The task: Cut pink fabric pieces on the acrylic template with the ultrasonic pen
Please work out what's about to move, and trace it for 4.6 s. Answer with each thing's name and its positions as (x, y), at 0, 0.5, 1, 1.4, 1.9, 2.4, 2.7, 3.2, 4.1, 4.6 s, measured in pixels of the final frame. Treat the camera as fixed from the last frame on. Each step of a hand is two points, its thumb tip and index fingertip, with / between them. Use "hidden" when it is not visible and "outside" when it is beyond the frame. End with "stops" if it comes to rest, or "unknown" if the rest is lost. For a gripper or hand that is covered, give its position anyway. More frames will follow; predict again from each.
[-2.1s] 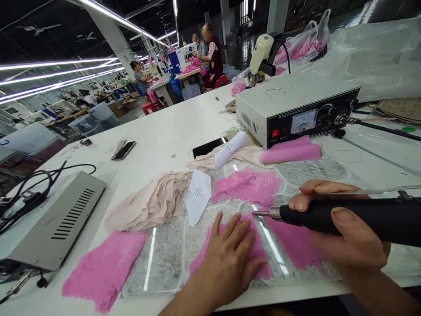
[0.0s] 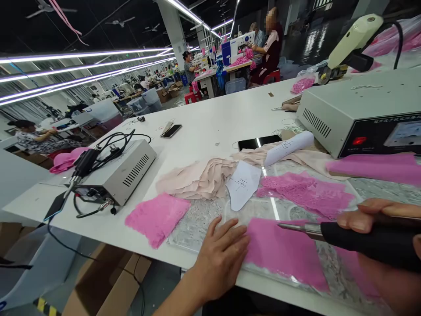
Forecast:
black ultrasonic pen with metal tip: (359, 239) (310, 231) (313, 230) (316, 228) (318, 227) (317, 226) (319, 225) (333, 223) (336, 221) (330, 220)
left hand: (241, 246)/(251, 239) (227, 265)/(236, 255) (237, 253)/(236, 241) (237, 252)/(242, 240) (237, 258)/(253, 249) (239, 260)/(257, 249) (249, 251)/(259, 241) (250, 252)/(260, 243) stops
right hand: (405, 229)/(390, 222) (331, 224)/(325, 213) unknown

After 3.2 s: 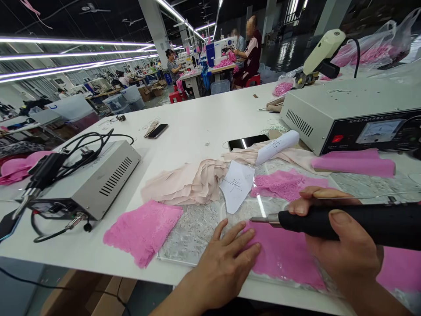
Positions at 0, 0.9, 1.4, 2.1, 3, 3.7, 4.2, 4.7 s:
black ultrasonic pen with metal tip: (337, 223) (340, 221) (334, 220) (329, 219) (303, 230) (295, 238) (291, 239) (286, 247)
left hand: (250, 259)/(260, 248) (249, 259)/(261, 247) (250, 260)/(262, 247) (250, 260)/(261, 248) (241, 282)/(247, 264) (234, 293)/(242, 274) (227, 298)/(237, 279) (225, 296)/(237, 280)
right hand: (328, 211)/(319, 199) (325, 208)/(315, 198) (318, 209)/(310, 199) (309, 208)/(308, 207) (312, 219)/(307, 211) (310, 222)/(304, 220) (308, 224)/(305, 223) (295, 236)/(293, 233)

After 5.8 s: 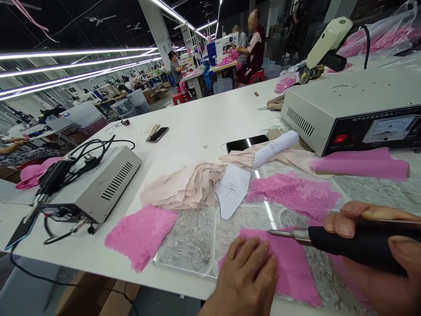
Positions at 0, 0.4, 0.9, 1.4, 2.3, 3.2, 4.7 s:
black ultrasonic pen with metal tip: (352, 241) (404, 250) outside outside outside outside outside
left hand: (275, 272)/(278, 258) (277, 270)/(283, 257) (308, 277)/(303, 256) (313, 284)/(302, 258) (314, 282)/(304, 257) (312, 283)/(312, 252) (322, 289)/(310, 252)
right hand: (384, 233)/(369, 223) outside outside unknown

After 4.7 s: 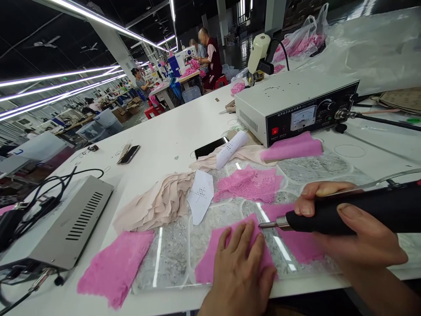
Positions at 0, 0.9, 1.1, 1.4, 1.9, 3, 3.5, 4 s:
black ultrasonic pen with metal tip: (343, 215) (367, 229) (364, 233) (364, 234) (361, 235) hidden (295, 220) hidden
left hand: (273, 266)/(264, 236) (267, 263)/(261, 234) (267, 264)/(262, 234) (268, 265)/(262, 234) (269, 265)/(262, 234) (281, 272)/(261, 234) (282, 274)/(265, 249) (286, 271)/(266, 249)
right hand: (335, 204)/(320, 199) (363, 217)/(344, 211) (360, 220)/(339, 215) (359, 222)/(339, 217) (359, 226)/(342, 223) unknown

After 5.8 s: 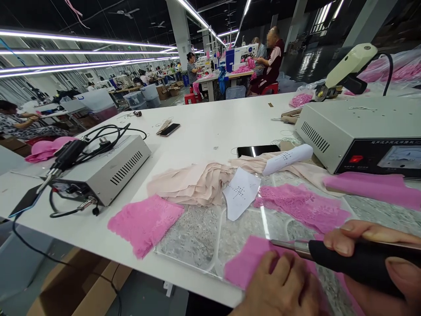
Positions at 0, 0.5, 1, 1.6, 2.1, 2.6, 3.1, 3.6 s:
left hand: (336, 310)/(314, 277) (339, 311)/(316, 277) (329, 285)/(320, 266) (358, 282)/(359, 267) (359, 289)/(358, 275) (365, 291)/(360, 274) (374, 294)/(360, 269) (367, 290)/(358, 266)

